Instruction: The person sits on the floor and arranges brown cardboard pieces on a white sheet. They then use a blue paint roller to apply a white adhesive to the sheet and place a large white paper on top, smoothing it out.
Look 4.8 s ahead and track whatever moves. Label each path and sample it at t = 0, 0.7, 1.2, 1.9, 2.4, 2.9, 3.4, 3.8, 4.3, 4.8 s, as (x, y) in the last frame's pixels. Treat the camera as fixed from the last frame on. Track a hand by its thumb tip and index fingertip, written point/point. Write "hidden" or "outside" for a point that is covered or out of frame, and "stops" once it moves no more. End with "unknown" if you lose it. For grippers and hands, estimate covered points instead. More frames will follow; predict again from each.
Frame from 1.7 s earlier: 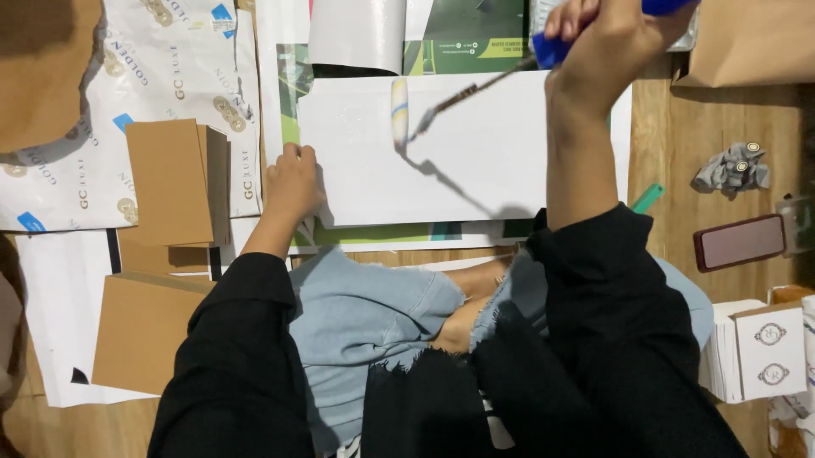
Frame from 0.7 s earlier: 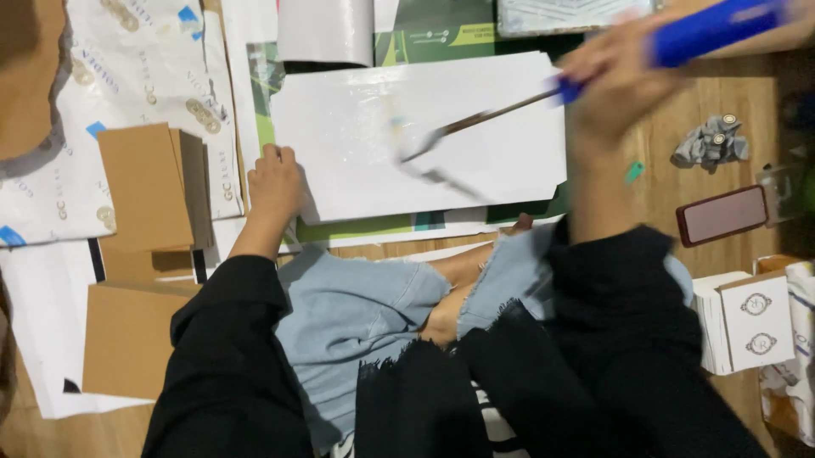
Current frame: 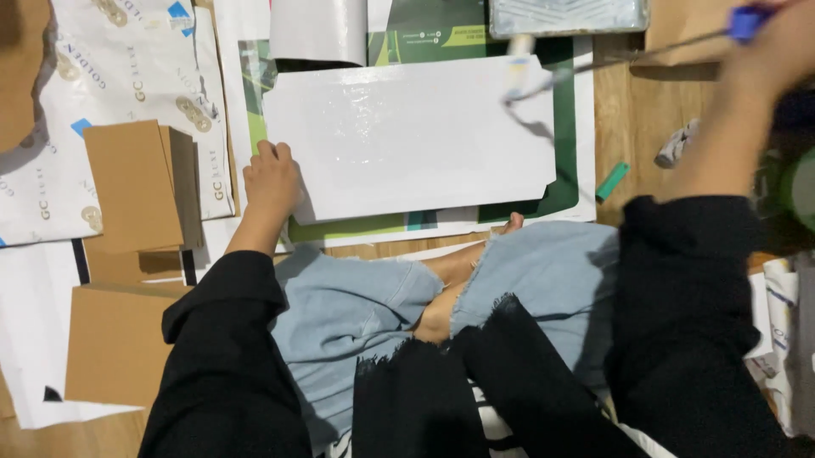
paint roller with blue handle: (694, 39) (694, 168) (569, 208) (768, 153) (719, 121) (724, 104) (563, 147) (564, 172) (412, 202) (430, 150)
left hand: (285, 183)/(278, 157) (284, 186)/(280, 156) (280, 182)/(283, 162) (270, 190)/(259, 139) (259, 189)/(247, 129) (261, 187)/(230, 132) (249, 157)/(208, 109) (242, 159)/(201, 120) (241, 160)/(197, 125) (228, 149)/(196, 125)
right hand: (773, 19)/outside (799, 106)/(802, 141) (638, 168)/(675, 170) outside outside outside/(813, 82) (619, 84)/(650, 89) (619, 115)/(632, 135) (445, 148)/(465, 156) (472, 82)/(498, 94)

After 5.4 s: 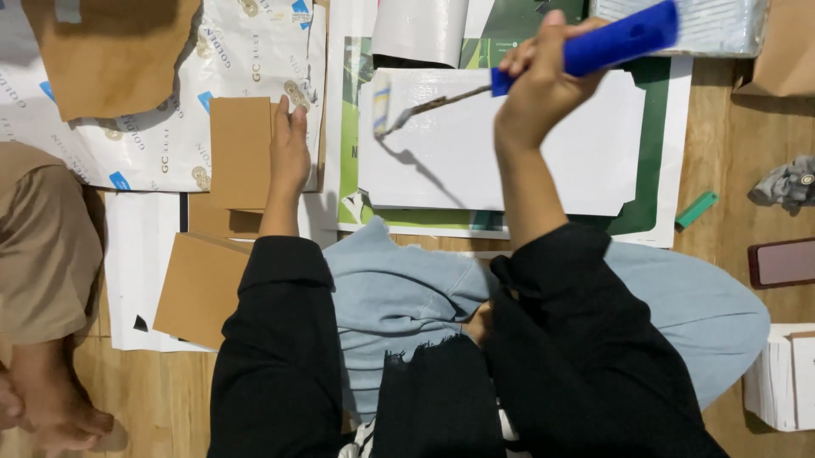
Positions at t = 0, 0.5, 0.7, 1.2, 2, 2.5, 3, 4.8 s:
paint roller with blue handle: (499, 84) (484, 63) (509, 76) (548, 122) (577, 169) (593, 40) outside (754, 95)
left hand: (296, 109)/(283, 97) (302, 111)/(295, 99) (298, 112)/(291, 99) (293, 108)/(281, 92) (337, 119)/(339, 102) (357, 124)/(358, 123) (350, 121)/(347, 121) (336, 121)/(336, 138)
right hand: (553, 18)/(569, 33) (526, 5)/(537, 24) (538, 20)/(551, 42) (574, 46)/(585, 62) (607, 98)/(621, 112) outside/(596, 26) outside (807, 136)/(744, 136)

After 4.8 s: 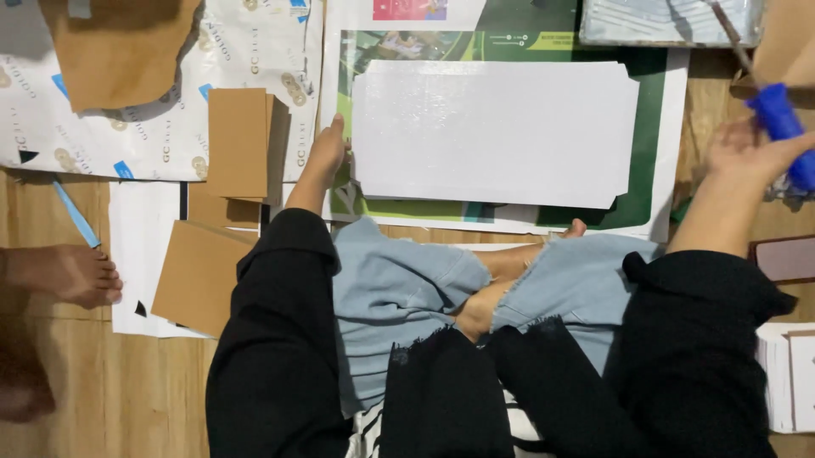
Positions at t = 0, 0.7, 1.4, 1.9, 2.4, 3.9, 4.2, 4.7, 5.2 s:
paint roller with blue handle: (759, 92) (734, 73) stops
white paper sheet with notched corners: (494, 134) (491, 136) (490, 138) (468, 56) hidden outside stops
left hand: (338, 115)/(338, 133) (347, 119)/(348, 135) (352, 115)/(350, 133) (246, 146)/(227, 141) (278, 146)/(236, 143) (186, 247)/(201, 219) (208, 291)/(230, 261) (347, 76)/(325, 60) (389, 177)/(377, 127)
right hand: outside/(753, 136) (612, 157)/(648, 147) (623, 153)/(635, 134) outside unknown

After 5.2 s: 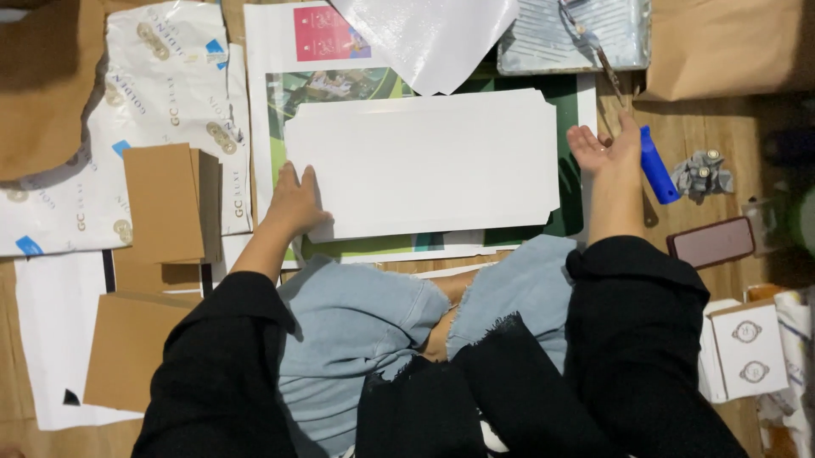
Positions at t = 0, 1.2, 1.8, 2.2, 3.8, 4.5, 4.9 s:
paint roller with blue handle: (630, 112) (624, 34) (608, 47) (593, 30) (617, 57) (616, 68) (601, 61)
left hand: (328, 215)/(308, 166) (320, 204)/(303, 167) (321, 200)/(304, 166) (318, 200)/(303, 165) outside unknown
right hand: (629, 112)/(600, 134) (624, 59)/(639, 46) (642, 47)/(643, 49) (612, 55)/(621, 45) (646, 82)/(655, 80) (624, 96)/(642, 90) (594, 94)/(611, 87)

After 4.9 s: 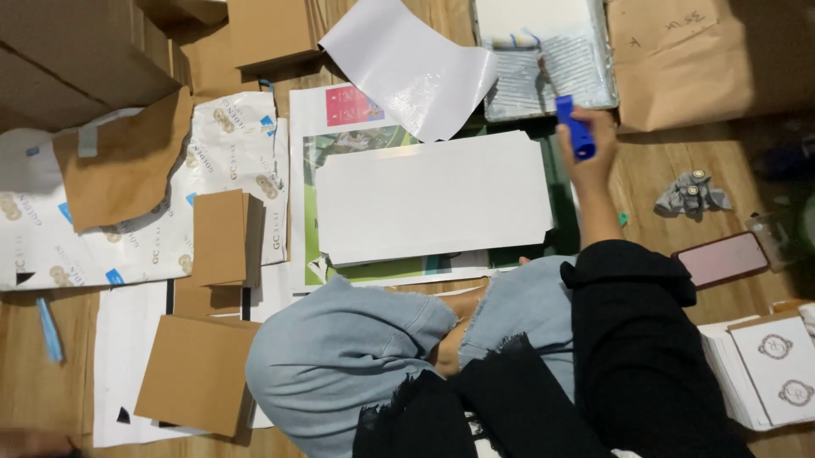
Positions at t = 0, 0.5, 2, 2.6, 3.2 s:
left hand: (34, 249)/(51, 239) (333, 233)/(338, 207) (343, 248)/(343, 220) (342, 244)/(342, 219) (344, 240)/(341, 215)
right hand: (562, 124)/(574, 117) (567, 120)/(588, 116) (548, 129)/(563, 118) (546, 134)/(557, 121) (543, 121)/(554, 105)

